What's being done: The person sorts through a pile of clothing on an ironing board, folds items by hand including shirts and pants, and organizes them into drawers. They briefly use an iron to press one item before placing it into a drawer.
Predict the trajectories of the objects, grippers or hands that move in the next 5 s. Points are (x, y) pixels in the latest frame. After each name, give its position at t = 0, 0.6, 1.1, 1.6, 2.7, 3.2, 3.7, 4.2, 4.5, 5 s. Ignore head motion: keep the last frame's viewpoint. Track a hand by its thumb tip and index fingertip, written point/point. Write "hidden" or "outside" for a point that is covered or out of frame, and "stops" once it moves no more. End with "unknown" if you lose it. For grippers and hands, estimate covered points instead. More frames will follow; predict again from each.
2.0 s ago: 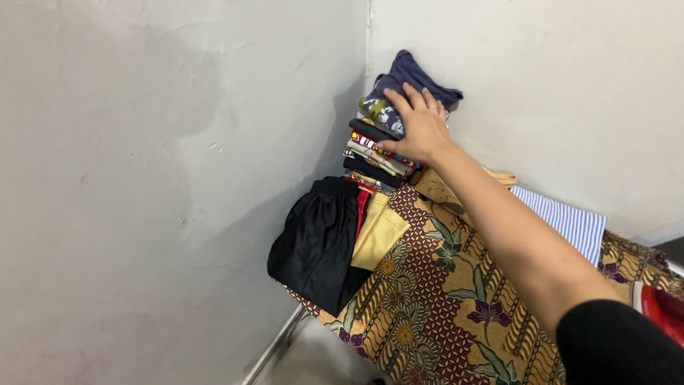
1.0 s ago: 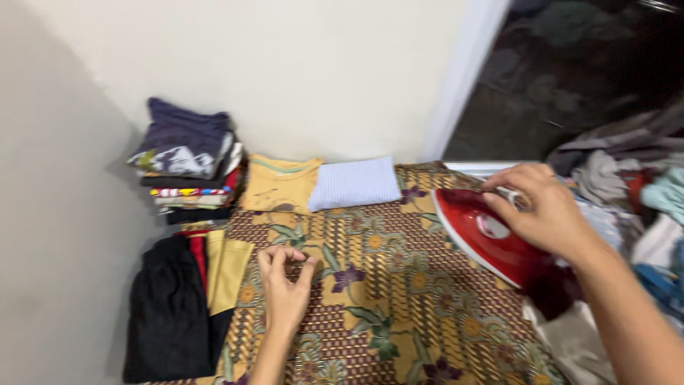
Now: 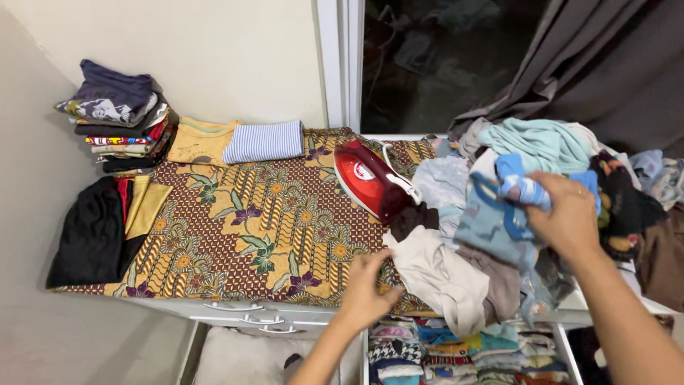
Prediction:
light blue dinosaur shirt: (496, 222) (537, 182) (572, 148) (545, 147) (407, 137) (291, 190) (261, 204) (233, 202) stops
blue Stitch shirt: (526, 184) (599, 131) (650, 143) (633, 136) (599, 151) hidden hidden hidden hidden hidden
bunch of cream, taupe and maroon clothes: (444, 273) (466, 268) (496, 172) (469, 179) (388, 159) stops
left hand: (399, 291)/(390, 253) (466, 274)/(465, 249) (497, 165)/(500, 141) (484, 145)/(480, 107) (371, 147)/(368, 95) (257, 192)/(227, 172) (227, 204)/(225, 192) (207, 210)/(195, 199) (209, 212)/(200, 202) (207, 213)/(199, 205)
right hand: (531, 206)/(531, 176) (593, 148)/(610, 134) (626, 152)/(640, 152) (614, 143)/(630, 152) (438, 135)/(419, 136) (291, 185)/(290, 181) (272, 181)/(283, 173) (358, 183)/(391, 177) (361, 192)/(385, 174) (359, 186)/(380, 167)

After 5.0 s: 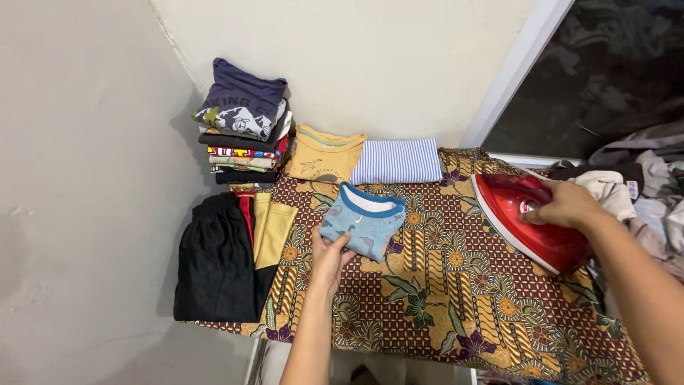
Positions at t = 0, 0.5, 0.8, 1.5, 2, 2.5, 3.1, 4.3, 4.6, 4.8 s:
navy printed shirt: (242, 99) (242, 99) (242, 99) (242, 99) (242, 99) (233, 122) (235, 108) (298, 192) stops
light blue dinosaur shirt: (362, 221) (367, 222) (370, 224) (344, 228) (257, 52) (248, 92) (250, 83) (348, 233) stops
light gray printed shirt: (278, 114) (278, 114) (278, 114) (278, 114) (278, 114) (278, 114) (278, 114) (278, 114) (231, 120) (235, 118)
left hand: (347, 234)/(333, 222) (345, 223)/(337, 220) (346, 224)/(346, 217) (308, 203)/(312, 199) (266, 190)/(260, 180) (228, 159)/(204, 140) (222, 170)/(205, 146) (243, 206)/(244, 196) (249, 207)/(248, 197) (248, 210)/(248, 201)
right hand: (519, 218)/(540, 197) (520, 223)/(540, 195) (521, 225)/(541, 178) (336, 228)/(328, 202) (274, 97)/(240, 51) (240, 139)/(234, 96) (250, 117)/(240, 84) (292, 194)/(301, 181) (238, 162)/(228, 114) (236, 156)/(234, 116)

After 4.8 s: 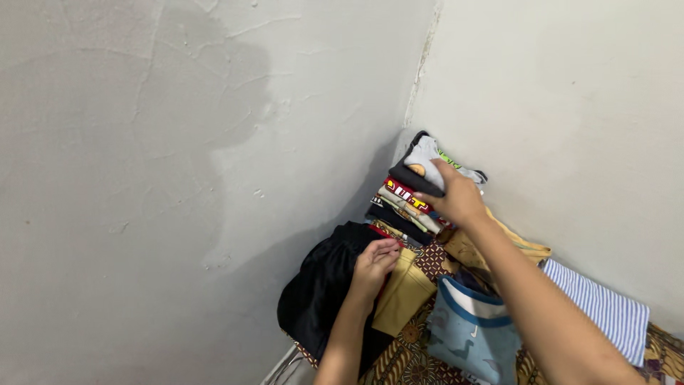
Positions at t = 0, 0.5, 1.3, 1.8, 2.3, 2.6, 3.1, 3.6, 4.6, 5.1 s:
light gray printed shirt: (436, 163) (459, 150) (592, 311) (656, 376) (505, 352) (497, 356) stops
charcoal buttoned shirt: (416, 179) (440, 158) (489, 327) outside (406, 365) outside outside outside outside outside
left hand: (394, 253)/(395, 242) (392, 250)/(399, 243) (415, 298)/(485, 294) outside/(386, 364) (327, 368)/(389, 340) outside/(414, 363) outside outside unknown
right hand: (415, 198)/(436, 160) (444, 180)/(464, 146) (592, 302)/(565, 270) (637, 358)/(630, 322) outside/(471, 332) outside/(515, 372) outside outside outside unknown

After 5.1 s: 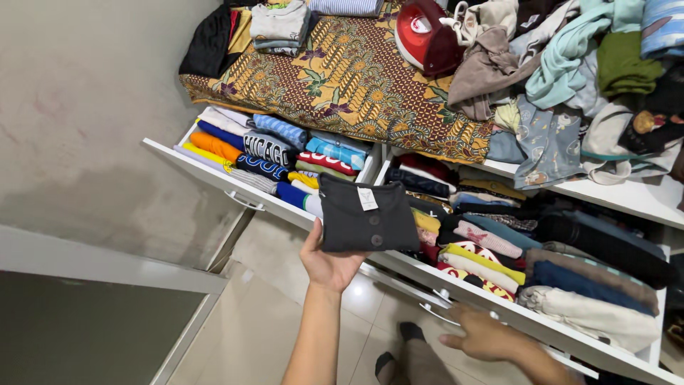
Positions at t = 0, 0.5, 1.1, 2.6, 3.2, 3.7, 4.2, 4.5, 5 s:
charcoal buttoned shirt: (367, 216) (458, 212) (590, 251) (614, 245) (500, 217) (393, 214) (383, 230) (380, 232) (377, 237)
left hand: (315, 219)/(350, 202) (422, 218)/(441, 201) (458, 292)/(468, 251) (398, 258)/(420, 213) (395, 246)/(420, 212) (396, 227)/(419, 209) (394, 235)/(420, 208) stops
right hand: (442, 337)/(445, 311) (456, 255)/(452, 204) (605, 247)/(590, 240) (636, 237)/(612, 235) (518, 217)/(506, 214) (403, 255)/(407, 236) (382, 254)/(380, 250) (378, 253)/(382, 249) (371, 258)/(375, 256)

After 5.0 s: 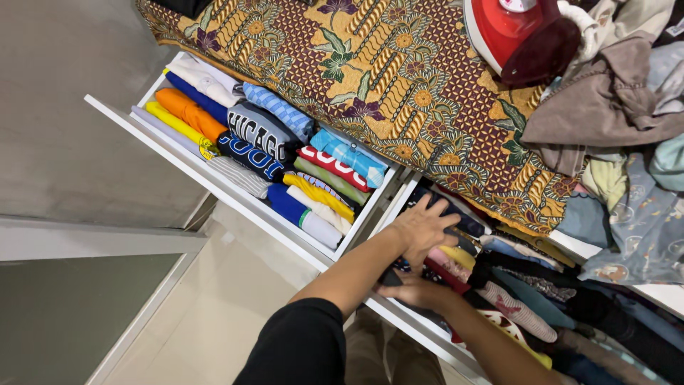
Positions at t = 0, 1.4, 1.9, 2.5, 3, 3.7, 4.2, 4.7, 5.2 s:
navy printed shirt: hidden hidden hidden hidden hidden outside outside (367, 91) (472, 253)
light blue dinosaur shirt: outside outside outside outside outside outside outside (342, 22) (464, 207)
light gray printed shirt: outside outside outside outside outside outside outside (404, 35) (511, 222)
charcoal buttoned shirt: (393, 280) (416, 303) (416, 303) hidden hidden hidden hidden hidden hidden
white drawer of mostly dark clothes: (513, 310) (498, 266) (488, 250) (530, 241) stops
left hand: (413, 273)/(449, 247) (385, 266)/(370, 204) (364, 232)/(342, 196) (355, 204)/(326, 174) (305, 56)/(274, 35) (262, 14)/(266, 12) (254, 16)/(274, 16) (332, 43)/(331, 48) (432, 218)/(420, 218)
right hand: (377, 290)/(379, 275) (445, 299)/(424, 276) (453, 278)/(435, 261) (501, 207)/(493, 151) (333, 61)/(316, 19) outside outside (383, 115)/(372, 57) (484, 266)/(481, 226)

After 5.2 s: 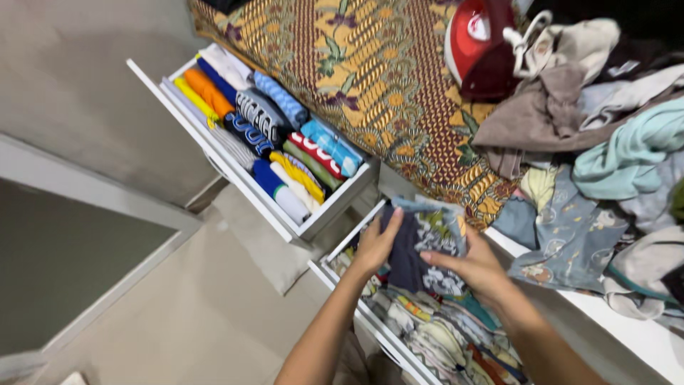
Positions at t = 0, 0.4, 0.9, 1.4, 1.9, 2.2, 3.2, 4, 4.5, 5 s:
navy printed shirt: (423, 250) (430, 300) (433, 294) (449, 287) (444, 287) (431, 289) (380, 273) (368, 254) (366, 253) (374, 252)
light blue dinosaur shirt: (422, 204) (435, 266) (435, 265) hidden hidden hidden (359, 245) (349, 239) (352, 239) (359, 229)
light gray printed shirt: (460, 222) (457, 280) (467, 281) (476, 282) (453, 280) (439, 284) hidden (370, 228) (370, 227) (371, 222)
left hand: (394, 212)/(387, 216) (364, 268)/(349, 266) (377, 269)/(342, 264) (382, 274)/(354, 254) (380, 260)/(356, 254) (379, 255)/(354, 250) (360, 221)/(356, 220) (369, 272)/(362, 265) (385, 263)/(360, 259) (365, 238)/(354, 245)
right hand: (426, 257)/(434, 224) (433, 302)/(441, 287) (436, 299)/(444, 283) (453, 292)/(462, 279) (445, 306)/(467, 282) (429, 310)/(452, 277) (388, 257)/(380, 252) (373, 254)/(372, 244) (374, 252)/(373, 242) (375, 250)/(370, 237)

